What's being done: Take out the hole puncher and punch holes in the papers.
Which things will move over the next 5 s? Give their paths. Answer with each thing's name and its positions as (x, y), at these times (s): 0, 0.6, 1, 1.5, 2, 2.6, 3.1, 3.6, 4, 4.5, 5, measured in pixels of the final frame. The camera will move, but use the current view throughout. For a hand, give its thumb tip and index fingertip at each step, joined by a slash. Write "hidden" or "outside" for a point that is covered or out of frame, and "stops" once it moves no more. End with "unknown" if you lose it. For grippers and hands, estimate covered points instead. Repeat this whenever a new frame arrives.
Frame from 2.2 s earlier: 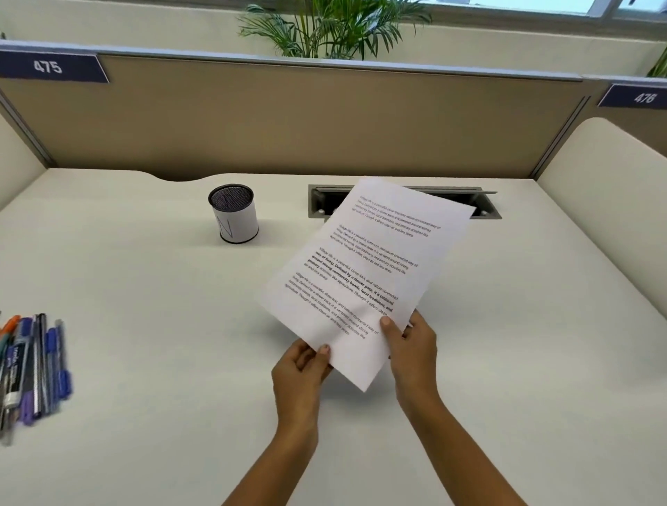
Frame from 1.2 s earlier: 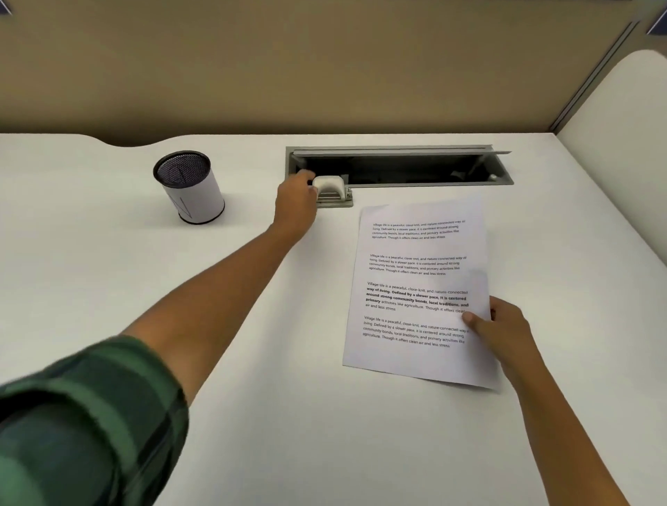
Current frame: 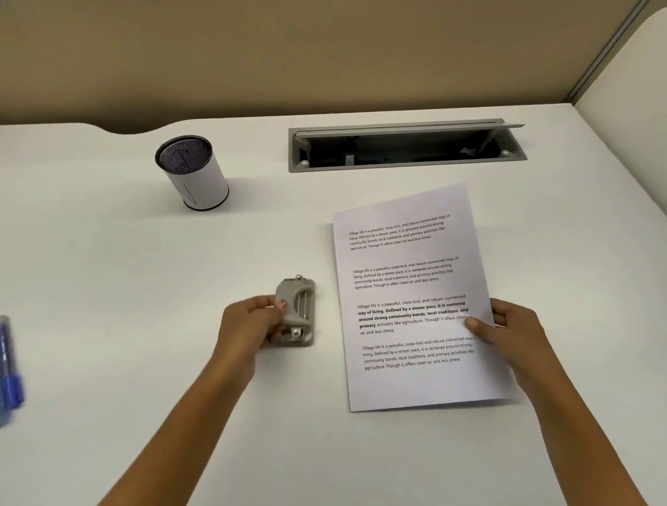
stack of printed white papers: (413, 297) (376, 322) (357, 328) (361, 332) (364, 325) (365, 319) (365, 316) (365, 321) stops
gray metal hole puncher: (294, 311) (284, 345) (281, 343) (282, 343) (284, 343) (287, 342) stops
left hand: (283, 311)/(287, 310) (272, 340)/(265, 325) (273, 338)/(268, 324) (276, 341)/(265, 319) (276, 343)/(265, 321) (277, 344)/(267, 323) (277, 343)/(268, 324) (278, 337)/(272, 327) (290, 325)/(276, 332) (287, 328)/(275, 337) (286, 330)/(276, 340)
right hand: (465, 324)/(464, 307) (431, 343)/(429, 327) (414, 346)/(410, 330) (418, 355)/(414, 335) (419, 348)/(416, 329) (419, 344)/(416, 325) (418, 341)/(415, 321) (419, 344)/(416, 326) stops

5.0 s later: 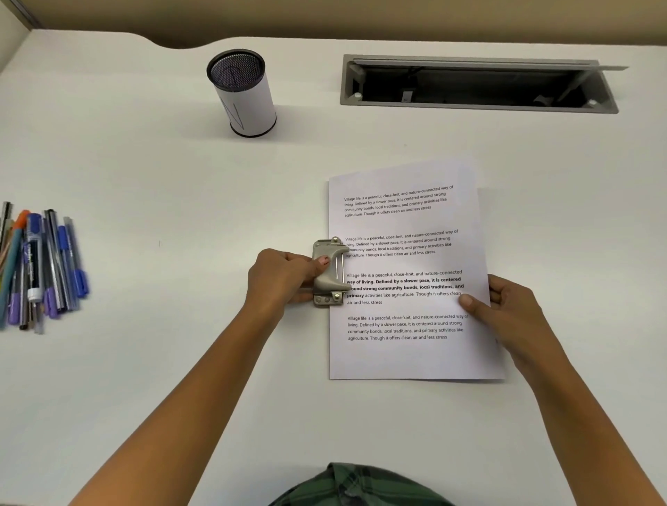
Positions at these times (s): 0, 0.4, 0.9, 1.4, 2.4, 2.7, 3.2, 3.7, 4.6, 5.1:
stack of printed white papers: (406, 269) (407, 269) (407, 268) (405, 268) (453, 267) (462, 254) (525, 194) (591, 145) (508, 240) (548, 254)
left hand: (326, 263)/(315, 272) (322, 261)/(311, 269) (319, 263)/(306, 271) (319, 261)/(304, 267) (318, 253)/(305, 275) (334, 237)/(326, 205) (389, 208)/(402, 194) (423, 190)/(434, 181) (410, 260)/(424, 262) (416, 178)/(366, 117)
right hand: (458, 298)/(458, 281) (458, 298)/(457, 282) (457, 298)/(456, 280) (459, 297)/(456, 281) (505, 307)/(506, 284) (515, 303)/(519, 276) (561, 272)/(574, 243) (657, 220)/(665, 200) (569, 273)/(567, 260) (635, 274)/(632, 271)

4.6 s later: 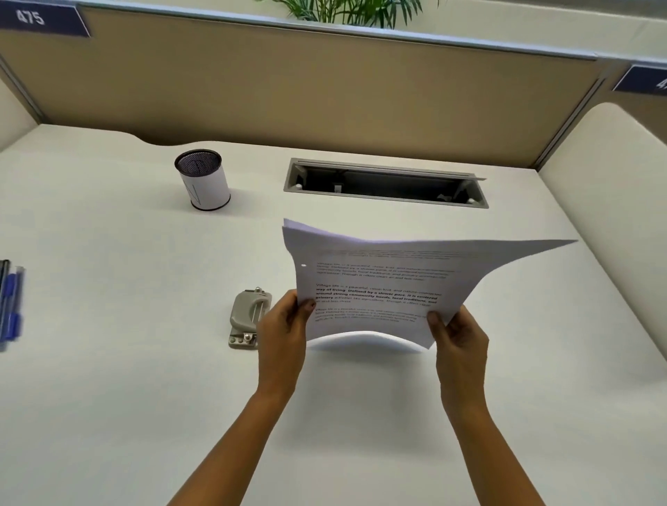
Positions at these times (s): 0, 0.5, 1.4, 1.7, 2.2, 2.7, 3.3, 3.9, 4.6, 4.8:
stack of printed white papers: (380, 287) (381, 286) (369, 273) (376, 304) (374, 307) (378, 294) (408, 258) (485, 246) (473, 258) (472, 260)
left hand: (308, 301)/(316, 303) (276, 229)/(249, 193) (273, 257)/(272, 255) (287, 297)/(288, 293) (281, 309)/(283, 299) (284, 287)/(260, 265) (341, 293)/(346, 291) (427, 241)/(426, 241) (428, 248)/(425, 247) (429, 247)/(422, 245)
right hand: (431, 315)/(428, 304) (458, 309)/(452, 305) (471, 268)/(461, 261) (441, 306)/(438, 287) (438, 311)/(433, 287) (438, 291)/(433, 281) (486, 272)/(486, 257) (551, 254)/(557, 247) (533, 266)/(533, 262) (527, 268)/(532, 260)

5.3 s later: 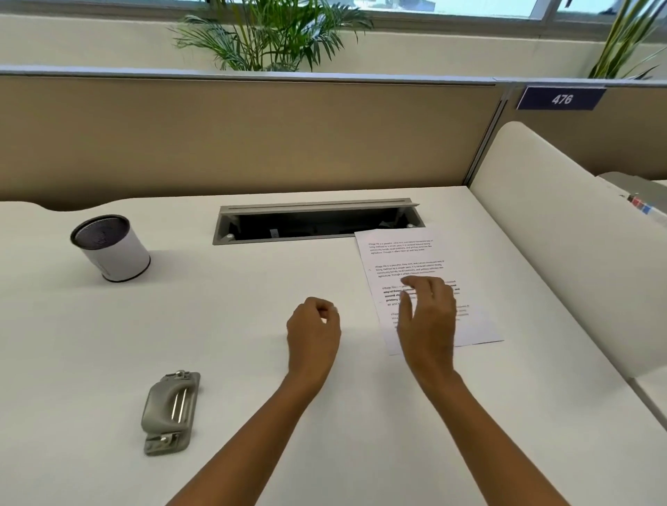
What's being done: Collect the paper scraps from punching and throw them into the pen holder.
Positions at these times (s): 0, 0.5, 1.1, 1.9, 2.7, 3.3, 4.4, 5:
gray metal hole puncher: (170, 412) (170, 412) (164, 415) (76, 447) (37, 454) stops
left hand: (328, 307)/(334, 306) (162, 389)/(139, 386) (158, 393)/(161, 407) (66, 427)/(76, 436) (136, 444)/(139, 435) (168, 435)/(169, 420) (160, 446)/(170, 442) (175, 439)/(173, 441)
right hand: (410, 297)/(407, 281) (261, 396)/(270, 362) (259, 402)/(267, 369) (258, 403)/(267, 370) (213, 383)/(207, 377) (193, 377)/(190, 379) (211, 367)/(211, 369) (198, 375)/(192, 375)

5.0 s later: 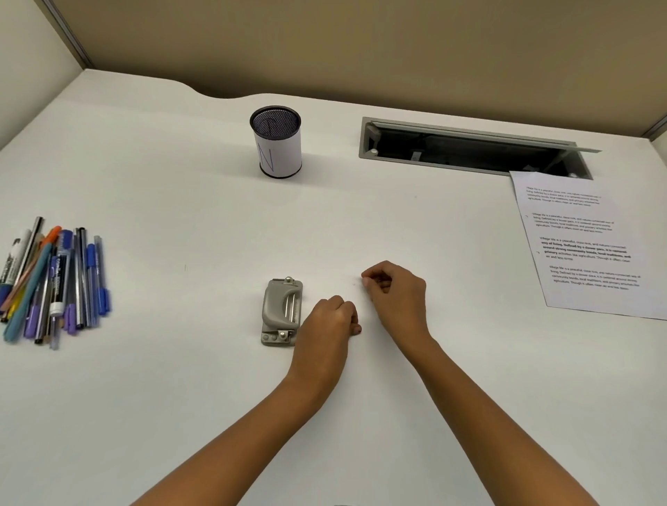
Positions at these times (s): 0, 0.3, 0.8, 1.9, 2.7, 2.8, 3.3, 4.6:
left hand: (348, 328)/(350, 329) (343, 326)/(350, 327) (326, 306)/(328, 314) (314, 302)/(311, 307) (350, 298)/(356, 300) (353, 294)/(359, 298) (297, 271)/(296, 254) (238, 295)/(225, 268)
right hand: (369, 279)/(364, 278) (357, 280)/(357, 281) (366, 280)/(365, 288) (367, 289)/(361, 289) (358, 301)/(337, 307) (358, 297)/(338, 303) (366, 285)/(364, 282) (368, 260)/(375, 259)

